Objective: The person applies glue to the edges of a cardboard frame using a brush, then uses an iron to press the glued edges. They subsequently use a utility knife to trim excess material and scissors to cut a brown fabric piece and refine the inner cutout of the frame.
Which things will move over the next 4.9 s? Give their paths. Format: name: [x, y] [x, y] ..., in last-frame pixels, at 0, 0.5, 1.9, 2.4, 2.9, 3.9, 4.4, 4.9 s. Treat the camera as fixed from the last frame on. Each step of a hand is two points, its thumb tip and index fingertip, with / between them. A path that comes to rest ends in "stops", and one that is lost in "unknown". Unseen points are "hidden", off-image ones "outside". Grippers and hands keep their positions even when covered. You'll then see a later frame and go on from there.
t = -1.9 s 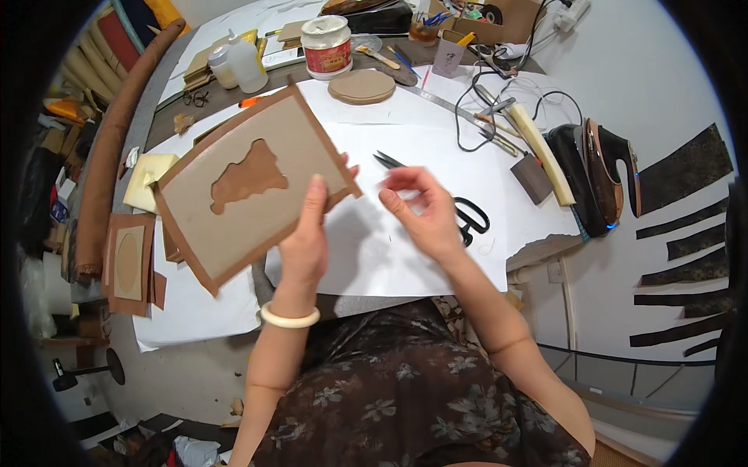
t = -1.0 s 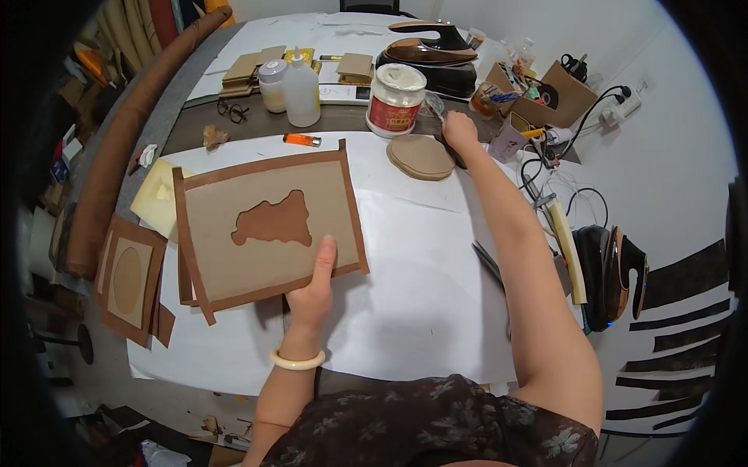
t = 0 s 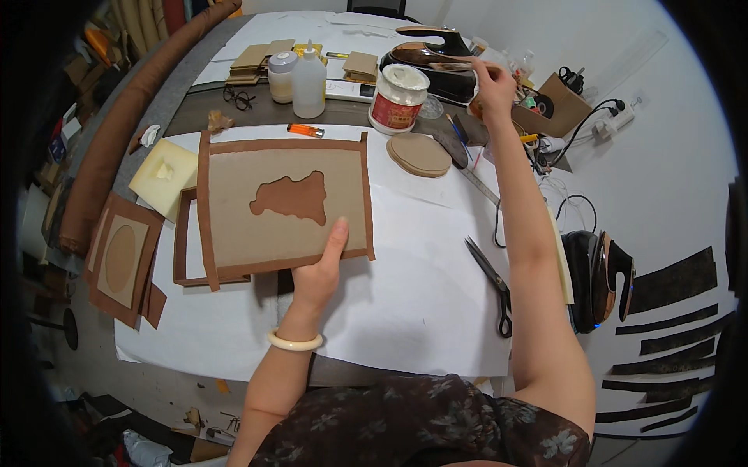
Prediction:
cardboard panel with cutout and brown fabric edges: [288, 207] [290, 203] [320, 201] [318, 203] [321, 204] [339, 209] [342, 211] [345, 214]
glue brush with wooden handle: [467, 61] [438, 68] [423, 305] [416, 307] [427, 301] [462, 266] [486, 261] [499, 265]
left hand: [342, 225]/[333, 209] [346, 226]/[335, 206] [361, 238]/[352, 211] [360, 238]/[350, 210] [363, 243]/[354, 212] [368, 254]/[364, 222] [367, 259]/[364, 223] [370, 265]/[366, 229]
right hand: [473, 60]/[473, 65] [440, 53]/[448, 59] [443, 297]/[452, 294] [440, 301]/[450, 300] [451, 295]/[462, 288] [492, 257]/[499, 259] [510, 254]/[523, 250] [526, 261]/[537, 260]

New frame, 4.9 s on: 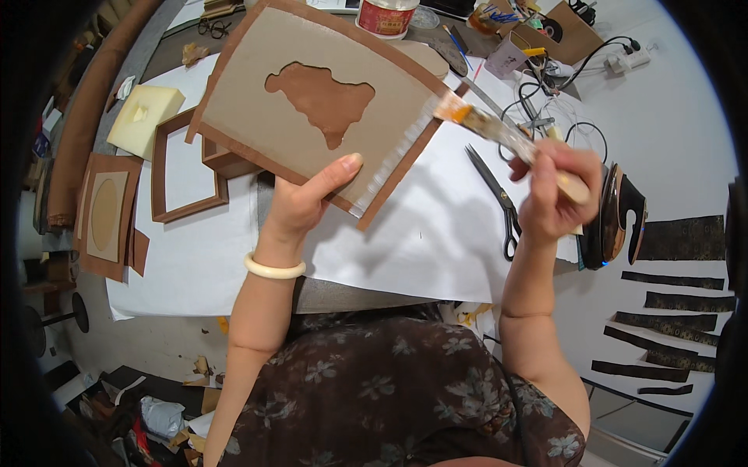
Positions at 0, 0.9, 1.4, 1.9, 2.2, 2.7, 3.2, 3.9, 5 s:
glue brush with wooden handle: [512, 140] [511, 145] [521, 152] [506, 149] [511, 145] [506, 147] [460, 165] [440, 215] [442, 184]
left hand: [351, 164]/[347, 124] [352, 167]/[347, 124] [352, 168]/[347, 127] [352, 167]/[347, 126] [351, 167]/[347, 131] [348, 164]/[344, 122] [352, 159]/[343, 117] [349, 148]/[342, 112] [352, 146]/[346, 115]
right hand: [540, 160]/[554, 159] [534, 155]/[548, 159] [542, 165]/[559, 168] [519, 172]/[533, 155] [520, 166]/[537, 157] [517, 167]/[535, 163] [482, 179]/[490, 175] [436, 214]/[451, 221] [453, 189]/[467, 190]

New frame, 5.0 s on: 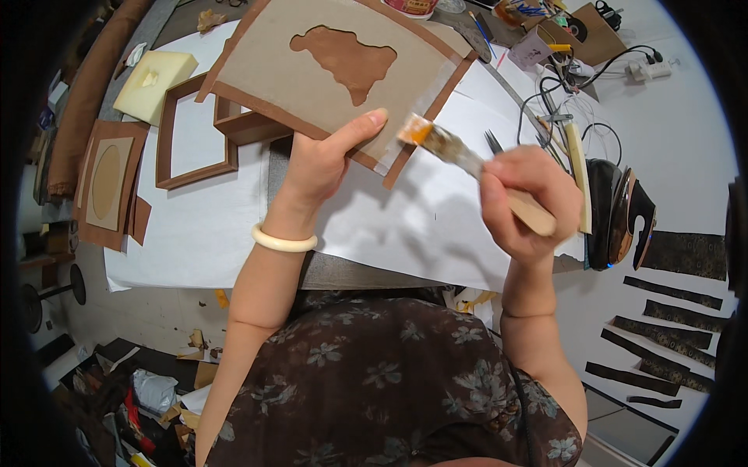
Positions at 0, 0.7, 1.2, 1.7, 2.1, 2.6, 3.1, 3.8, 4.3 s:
cardboard panel with cutout and brown fabric edges: [340, 72] [345, 78] [341, 77] [320, 71] [383, 73] [419, 184] [384, 202] [385, 198] hidden
glue brush with wooden handle: [471, 163] [525, 120] [535, 116] [543, 110] [571, 99] [567, 116] [537, 114] outside outside
left hand: [377, 118]/[371, 87] [377, 131]/[370, 88] [372, 137]/[366, 94] [358, 108]/[347, 77] [403, 141]/[390, 101] [404, 193]/[391, 181] [369, 201]/[353, 155] [404, 250]/[411, 171] unknown
right hand: [481, 170]/[497, 172] [536, 120]/[543, 130] [549, 124]/[558, 139] [558, 125]/[556, 117] [590, 136]/[587, 122] [580, 124]/[571, 125] [563, 119]/[552, 124] outside outside

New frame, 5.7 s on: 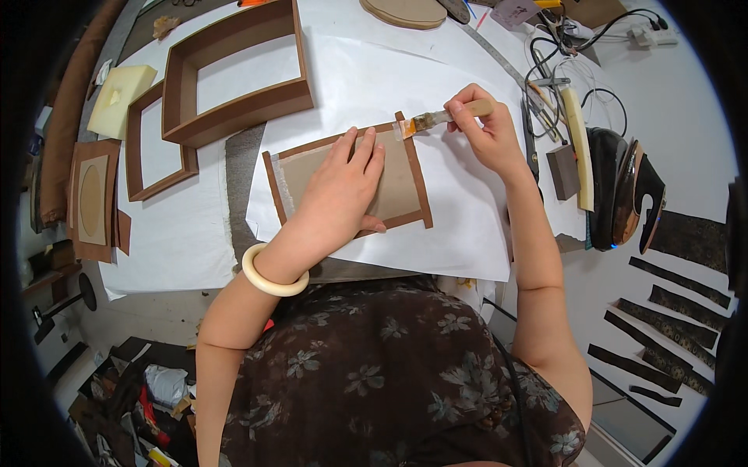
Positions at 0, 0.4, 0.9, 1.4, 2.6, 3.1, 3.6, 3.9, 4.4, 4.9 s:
cardboard panel with cutout and brown fabric edges: [348, 182] [348, 182] [349, 181] [348, 182] [385, 150] [357, 47] hidden [105, 13] [112, 9] outside
glue brush with wooden handle: [442, 117] [434, 116] [439, 126] [465, 155] [522, 174] [546, 164] outside outside outside outside
left hand: [374, 220]/[381, 146] [374, 220]/[381, 147] [374, 221]/[380, 145] [374, 217]/[381, 145] [427, 75]/[433, 49] [407, 130]/[392, 64] [109, 18]/[119, 3] [117, 12]/[124, 2] [124, 7]/outside outside
right hand: [450, 108]/[447, 120] [445, 109]/[441, 119] [447, 119]/[446, 130] [471, 149]/[471, 148] [462, 178]/[464, 182] [482, 164]/[479, 160] outside outside outside unknown

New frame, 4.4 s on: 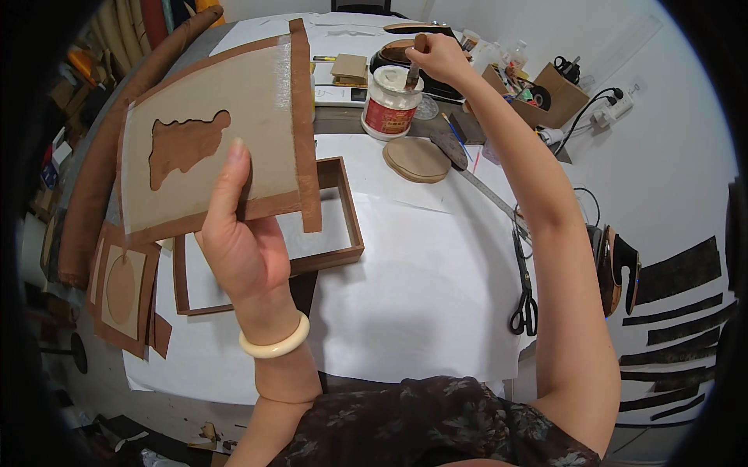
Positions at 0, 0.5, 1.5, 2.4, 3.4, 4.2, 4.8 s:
cardboard panel with cutout and brown fabric edges: [210, 140] [238, 131] [291, 128] [299, 133] [321, 131] [335, 132] [329, 134]
glue brush with wooden handle: [416, 64] [423, 44] [457, 284] [491, 275] [553, 254] [614, 239] [615, 239]
left hand: [232, 153]/[222, 134] [273, 145]/[255, 127] [358, 169]/[346, 139] [368, 180]/[355, 149] [379, 193]/[362, 148] [382, 207]/[363, 152] [376, 208]/[354, 156]
right hand: [406, 50]/[419, 54] [434, 24]/[440, 33] [471, 280]/[484, 281] [517, 257]/[530, 239] [556, 222]/[574, 215] [610, 224]/[618, 217] [592, 220]/[609, 220]

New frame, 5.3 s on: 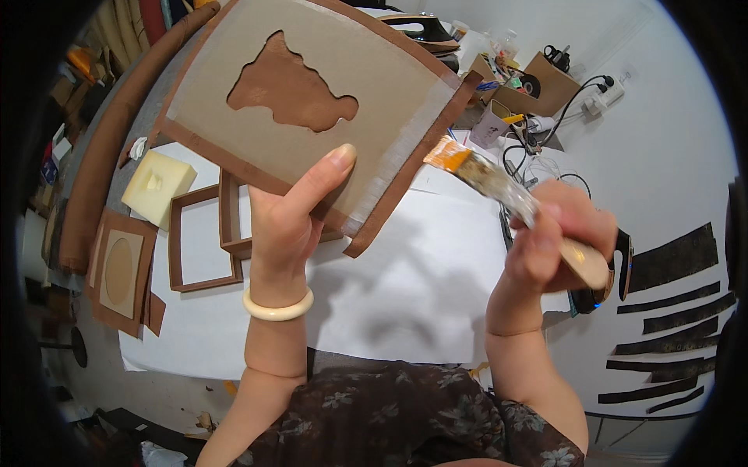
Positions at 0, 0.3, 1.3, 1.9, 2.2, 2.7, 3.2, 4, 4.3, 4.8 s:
cardboard panel with cutout and brown fabric edges: [304, 103] [300, 98] [242, 100] [326, 105] [332, 109] [409, 148] [434, 163] [431, 157] [433, 159] [416, 149]
glue brush with wooden handle: [512, 198] [453, 231] [458, 94] [441, 114] [441, 114] hidden hidden hidden hidden hidden
black and copper cordless iron: [617, 264] [617, 264] [617, 264] [617, 264] [621, 268] [666, 328] [549, 254] [547, 259] [513, 254] [516, 250]
left hand: [344, 158]/[326, 115] [342, 150]/[332, 118] [288, 113]/[269, 91] [361, 134]/[336, 105] [369, 137]/[347, 105] [433, 196]/[418, 140] [483, 245]/[474, 235] [472, 223]/[466, 200] [471, 240]/[464, 236] [467, 243]/[465, 209]
right hand: [530, 209]/[542, 203] [474, 240]/[495, 242] [465, 96]/[469, 92] [607, 185]/[625, 180] [617, 238]/[627, 237] [646, 209]/[636, 208] [596, 240]/[561, 224] [593, 250]/[564, 233] [568, 247]/[536, 233] [577, 254]/[549, 239]

